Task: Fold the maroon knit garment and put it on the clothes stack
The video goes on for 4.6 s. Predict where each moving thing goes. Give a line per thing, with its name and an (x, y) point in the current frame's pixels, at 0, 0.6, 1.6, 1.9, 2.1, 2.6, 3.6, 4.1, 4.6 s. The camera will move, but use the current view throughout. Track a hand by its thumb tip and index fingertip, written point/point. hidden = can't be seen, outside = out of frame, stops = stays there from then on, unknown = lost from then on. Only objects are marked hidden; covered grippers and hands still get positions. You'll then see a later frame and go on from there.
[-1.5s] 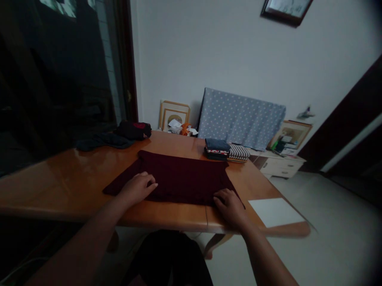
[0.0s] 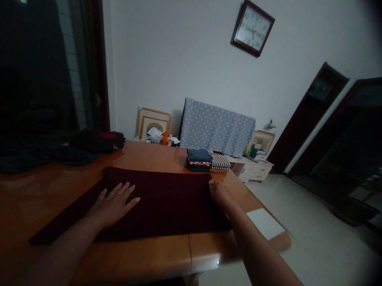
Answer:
maroon knit garment: (162, 203) (162, 205) (164, 206) (164, 207) (162, 207) (162, 206) (165, 204) (154, 204) (158, 208)
left hand: (137, 201)/(134, 187) (138, 200)/(134, 188) (134, 178)/(128, 172) (128, 175)/(122, 169) (119, 179)/(114, 172) (109, 195)/(109, 185) (111, 211)/(113, 195) (115, 210)/(120, 197) (122, 223)/(125, 204)
right hand: (211, 187)/(209, 188) (201, 178)/(205, 174) (198, 183)/(203, 179) (198, 184)/(203, 179) (199, 184)/(203, 179) (199, 186)/(201, 181) unknown

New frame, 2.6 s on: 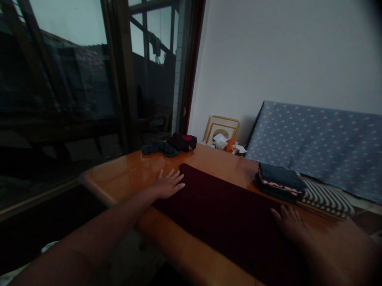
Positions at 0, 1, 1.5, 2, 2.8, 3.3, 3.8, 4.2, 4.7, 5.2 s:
left hand: (184, 183)/(185, 175) (184, 197)/(187, 184) (188, 198)/(191, 188) (191, 211)/(193, 196) (185, 227)/(196, 223) (189, 224)/(192, 223) (177, 227)/(188, 229) (181, 226)/(189, 230) (212, 227)/(214, 228) (268, 251)/(266, 241)

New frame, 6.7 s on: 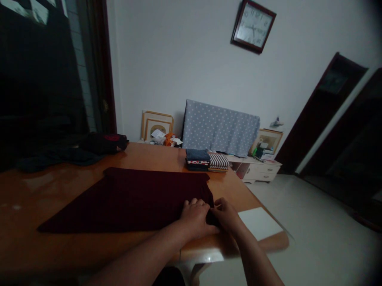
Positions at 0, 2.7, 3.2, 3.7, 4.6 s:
maroon knit garment: (150, 199) (96, 212) (114, 205) (119, 198) (120, 203)
left hand: (221, 231)/(211, 213) (55, 210)/(58, 202) (59, 211)/(68, 205) (111, 213)/(114, 197) (101, 173)/(100, 171)

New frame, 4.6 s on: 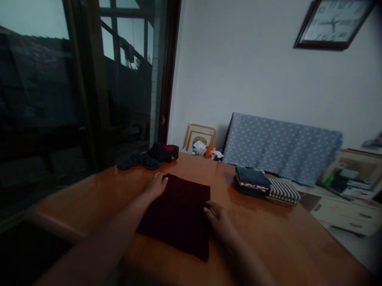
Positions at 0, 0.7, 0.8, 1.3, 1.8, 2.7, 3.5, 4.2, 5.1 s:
maroon knit garment: (180, 212) (183, 210) (181, 211) (183, 210) (181, 212) (211, 228) (220, 224) (224, 228) (225, 230)
right hand: (206, 209)/(205, 203) (211, 215)/(214, 222) (211, 215)/(213, 221) (209, 214)/(212, 222) (204, 231)/(209, 238) (247, 212)/(247, 217) (246, 197)/(247, 190) (225, 254)/(217, 235) (215, 250)/(213, 246)

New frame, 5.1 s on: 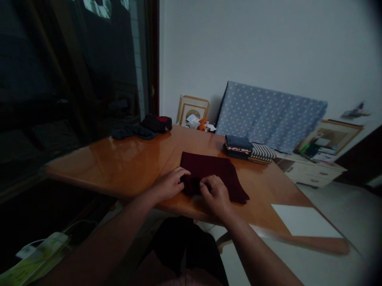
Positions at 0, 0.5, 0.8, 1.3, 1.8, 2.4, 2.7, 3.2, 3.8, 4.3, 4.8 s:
left hand: (184, 184)/(193, 176) (189, 175)/(189, 176) (188, 178)/(189, 178) (188, 174)/(189, 176) (185, 182)/(187, 178) (179, 186)/(187, 184) (177, 186)/(188, 184) (174, 185)/(185, 177) (181, 183)/(183, 182) (184, 178)/(185, 182) (188, 190)/(190, 183)
right hand: (202, 185)/(200, 184) (195, 190)/(192, 183) (194, 191)/(191, 185) (195, 180)/(197, 182) (196, 183)/(199, 185) (209, 190)/(206, 187) (190, 195)/(189, 186) (188, 186)/(189, 182) (197, 173)/(199, 179) stops

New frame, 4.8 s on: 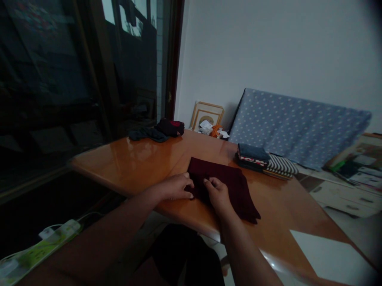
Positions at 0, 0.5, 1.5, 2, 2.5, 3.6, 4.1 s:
left hand: (192, 198)/(195, 190) (194, 181)/(193, 184) (194, 184)/(194, 184) (190, 189)/(195, 184) (189, 190)/(192, 188) (178, 188)/(184, 183) (180, 187)/(188, 182)
right hand: (206, 180)/(207, 186) (206, 180)/(208, 186) (206, 180)/(207, 186) (205, 181)/(205, 186) (204, 182)/(203, 185) (197, 190)/(193, 186) (189, 192)/(187, 189)

